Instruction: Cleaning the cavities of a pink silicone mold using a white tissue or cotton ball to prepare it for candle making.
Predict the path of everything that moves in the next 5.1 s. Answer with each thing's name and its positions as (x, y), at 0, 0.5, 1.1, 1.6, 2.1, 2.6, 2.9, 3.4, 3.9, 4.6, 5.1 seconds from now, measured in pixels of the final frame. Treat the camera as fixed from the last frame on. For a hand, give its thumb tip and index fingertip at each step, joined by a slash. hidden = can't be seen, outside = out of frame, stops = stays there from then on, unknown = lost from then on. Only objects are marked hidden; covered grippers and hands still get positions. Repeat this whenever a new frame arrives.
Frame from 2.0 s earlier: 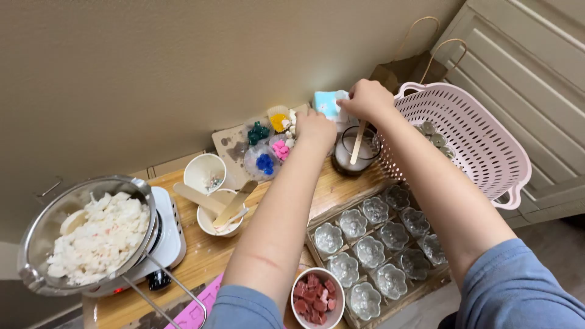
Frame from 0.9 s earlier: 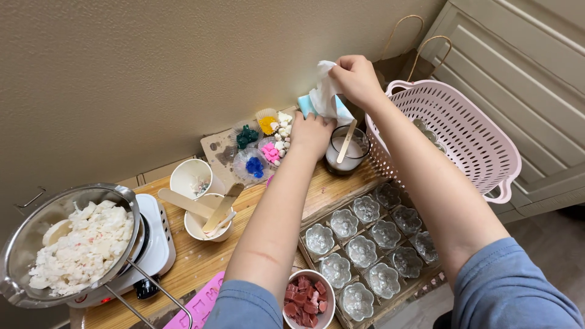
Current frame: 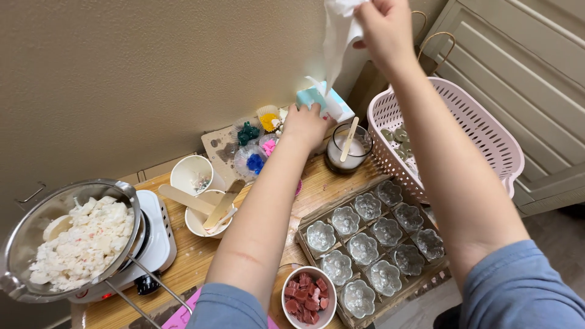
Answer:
white tissue: (339, 32) (348, 72) (249, 323) outside outside (253, 289) (221, 267) (206, 265) (178, 315) outside outside
pink silicone mold: (187, 315) (187, 315) (187, 315) (187, 315) (187, 315) (187, 315) outside outside outside stops
left hand: (324, 125)/(330, 122) (249, 31)/(318, 16) outside/(237, 311) outside outside outside outside outside outside outside outside
right hand: (361, 4)/(352, 12) (460, 25)/(414, 17) (288, 313)/(289, 285) outside outside/(244, 312) (260, 298)/(251, 280) (233, 282)/(220, 262) (218, 282)/(200, 265) (203, 323)/(169, 321) outside outside

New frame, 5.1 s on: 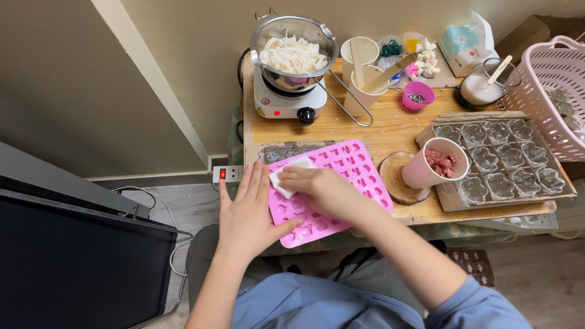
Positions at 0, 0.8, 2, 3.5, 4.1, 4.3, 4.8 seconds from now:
white tissue: (291, 176) (324, 186) (299, 184) (335, 192) (326, 188) (325, 194) (301, 202)
pink silicone mold: (324, 192) (324, 195) (325, 184) stops
left hand: (301, 221)/(260, 165) (280, 197)/(265, 164) (293, 225)/(279, 166) (297, 225)/(276, 162) (296, 226)/(275, 160) (297, 225)/(276, 161) (290, 226)/(275, 161)
right hand: (306, 194)/(283, 178) (343, 210)/(317, 199) (308, 208)/(286, 192) (353, 210)/(334, 200) (350, 198)/(329, 184) (337, 212)/(318, 199) (321, 226)/(293, 210)

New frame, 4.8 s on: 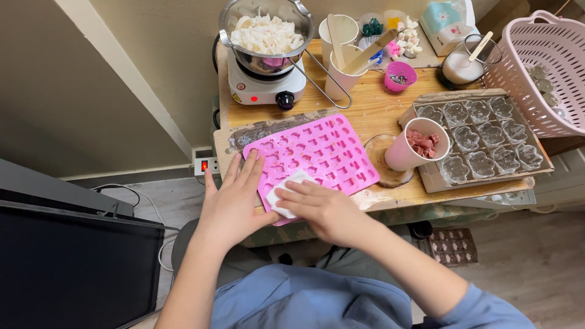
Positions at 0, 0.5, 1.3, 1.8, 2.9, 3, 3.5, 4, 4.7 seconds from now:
white tissue: (287, 193) (323, 170) (325, 167) (299, 152) (294, 155) (295, 155) (316, 147) (297, 154) (294, 161)
pink silicone mold: (310, 168) (309, 168) (308, 165) (295, 168) (297, 168) (298, 171) stops
left hand: (277, 218)/(260, 151) (284, 217)/(259, 151) (283, 216)/(255, 152) (270, 221)/(250, 155) (303, 204)/(270, 147) (304, 207)/(271, 149) (303, 207)/(272, 149) (286, 149)/(287, 138) (280, 169)/(269, 139)
right hand: (308, 216)/(279, 201) (344, 185)/(327, 166) (343, 189)/(316, 172) (320, 161)/(306, 146) (305, 162)/(296, 156) (303, 160)/(302, 157) (316, 142)/(303, 145) (314, 150)/(304, 138) (308, 160)/(295, 151)

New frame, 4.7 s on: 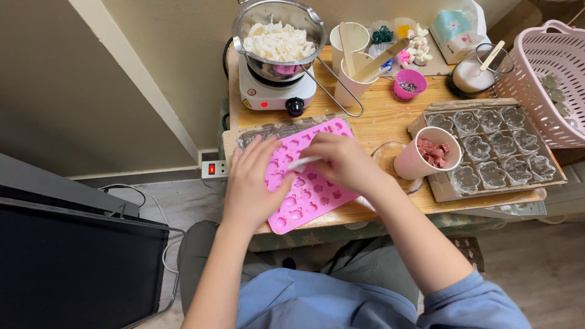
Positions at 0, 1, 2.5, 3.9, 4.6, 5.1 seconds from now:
white tissue: (302, 164) (300, 154) (309, 189) hidden (349, 162) hidden
left hand: (288, 171)/(277, 141) (307, 198)/(281, 150) (288, 180)/(279, 147) (285, 179)/(275, 147) (275, 181)/(272, 146) (310, 194)/(298, 150)
right hand: (316, 162)/(303, 154) (309, 159)/(297, 150) (322, 195)/(308, 188) (327, 231)/(321, 216) (355, 165)/(347, 155) (325, 179)/(317, 167)

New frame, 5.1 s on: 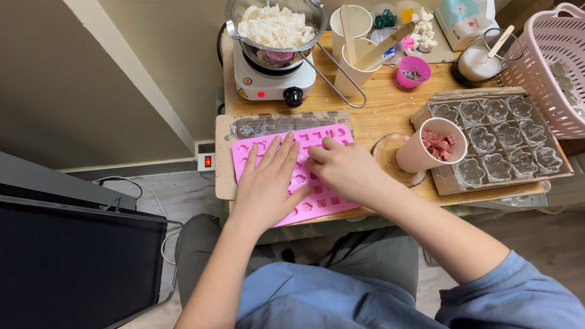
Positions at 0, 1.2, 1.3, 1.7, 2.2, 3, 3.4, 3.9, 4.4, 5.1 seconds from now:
white tissue: hidden hidden hidden (316, 208) (320, 179) (331, 173) (329, 178) (327, 185) (336, 215) (333, 189)
left hand: (306, 192)/(293, 145) (295, 176)/(292, 143) (295, 176)/(292, 143) (296, 175)/(290, 141) (296, 176)/(292, 141) (295, 178)/(291, 143) (295, 177)/(291, 143) (296, 177)/(291, 143) (308, 189)/(290, 138) (308, 189)/(290, 140)
right hand: (322, 176)/(313, 163) (321, 226)/(310, 210) (321, 231)/(317, 217) (325, 213)/(311, 208) (326, 187)/(316, 173) (334, 180)/(321, 173) (331, 212)/(321, 193) (330, 191)/(320, 189) (345, 219)/(325, 203) (334, 196)/(326, 196)

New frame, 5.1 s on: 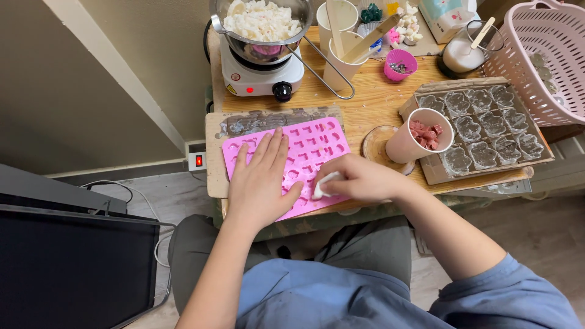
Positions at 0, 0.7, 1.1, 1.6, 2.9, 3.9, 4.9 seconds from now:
white tissue: (324, 184) (336, 166) (335, 171) (345, 158) (318, 167) hidden (305, 145)
left hand: (300, 184)/(281, 136) (332, 179)/(324, 166) (322, 175)/(320, 172) (308, 173)/(306, 142) (318, 193)/(299, 144) (310, 193)/(296, 145) (315, 197)/(291, 144)
right hand: (326, 191)/(318, 191) (336, 166)/(328, 161) (336, 177)/(333, 163) (351, 160)/(342, 146) (328, 170)/(319, 164) (308, 176)/(306, 168) (303, 149)/(313, 143)

